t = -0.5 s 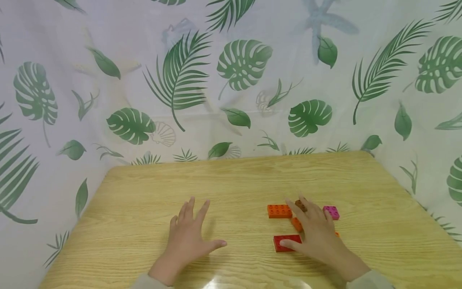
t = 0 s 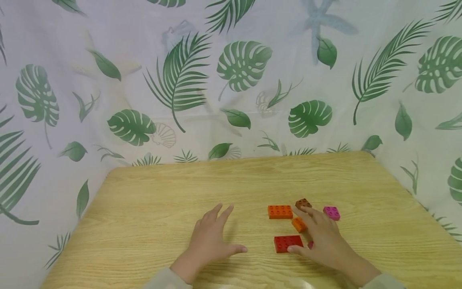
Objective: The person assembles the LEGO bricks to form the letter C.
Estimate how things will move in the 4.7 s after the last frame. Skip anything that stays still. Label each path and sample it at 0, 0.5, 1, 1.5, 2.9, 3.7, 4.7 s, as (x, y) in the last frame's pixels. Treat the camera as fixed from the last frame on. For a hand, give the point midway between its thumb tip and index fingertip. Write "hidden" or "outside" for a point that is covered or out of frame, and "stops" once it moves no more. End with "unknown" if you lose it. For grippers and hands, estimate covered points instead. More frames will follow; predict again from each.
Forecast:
red 2x4 brick: (288, 243) (288, 243) (288, 243) (288, 243) (264, 237) (244, 242) (244, 244)
left hand: (246, 219) (263, 228) (277, 234) (284, 236) (261, 229) (243, 234) (243, 237)
right hand: (291, 219) (294, 226) (296, 232) (298, 233) (275, 229) (258, 233) (260, 231)

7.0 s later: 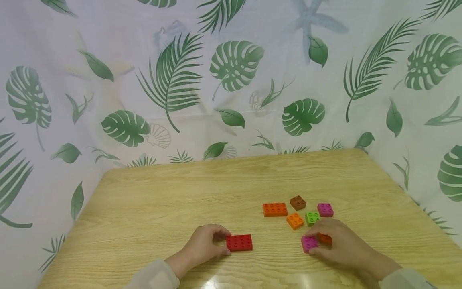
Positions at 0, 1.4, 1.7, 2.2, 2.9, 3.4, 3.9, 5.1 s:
magenta 2x2 brick: (310, 243) (257, 237) (253, 237) stops
right hand: (306, 236) (258, 230) (255, 230) (253, 231) (254, 229) (267, 225) (292, 225) (325, 228)

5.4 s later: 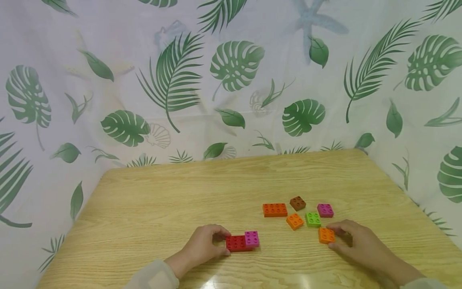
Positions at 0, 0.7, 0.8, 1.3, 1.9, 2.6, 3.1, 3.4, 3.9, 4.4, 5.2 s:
orange 2x2 brick: (327, 235) (313, 231) (310, 230) (284, 223) (247, 225) (231, 236) (227, 238) stops
right hand: (326, 228) (315, 225) (311, 224) (287, 218) (254, 220) (239, 229) (236, 232) (235, 232) (234, 233) (235, 233) (238, 228)

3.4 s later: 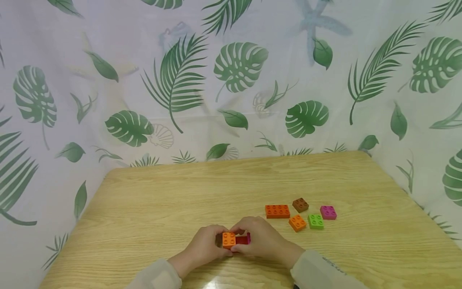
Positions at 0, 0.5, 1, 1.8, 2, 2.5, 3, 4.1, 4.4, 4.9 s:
lime green 2x2 brick: (316, 221) (316, 221) (316, 221) (316, 221) (316, 221) (316, 221) (316, 221) (316, 224) (317, 222) (288, 221)
right hand: (237, 233) (236, 234) (237, 233) (241, 229) (249, 227) (275, 221) (302, 215) (314, 217) (312, 216) (287, 216)

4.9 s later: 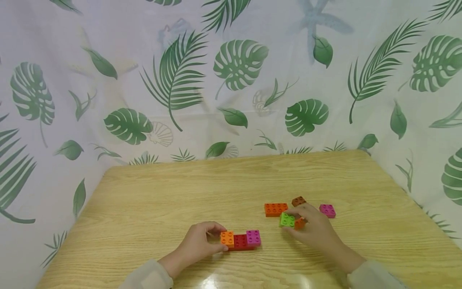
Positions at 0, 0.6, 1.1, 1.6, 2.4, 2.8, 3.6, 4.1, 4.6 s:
lime green 2x2 brick: (287, 220) (247, 227) (232, 232) (228, 234) stops
right hand: (286, 215) (250, 221) (236, 225) (232, 228) (232, 229) (233, 229) (235, 227) (261, 217) (285, 211)

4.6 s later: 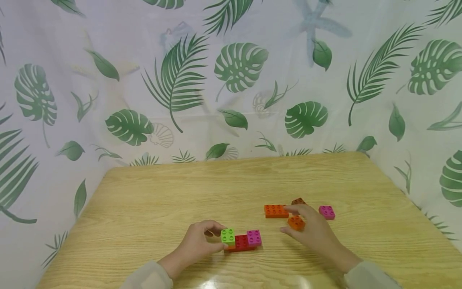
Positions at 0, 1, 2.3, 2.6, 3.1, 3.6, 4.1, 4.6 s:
orange 2x2 brick: (296, 222) (297, 222) (255, 220) (240, 227) (229, 230) stops
right hand: (285, 212) (296, 217) (258, 216) (246, 221) (236, 224) stops

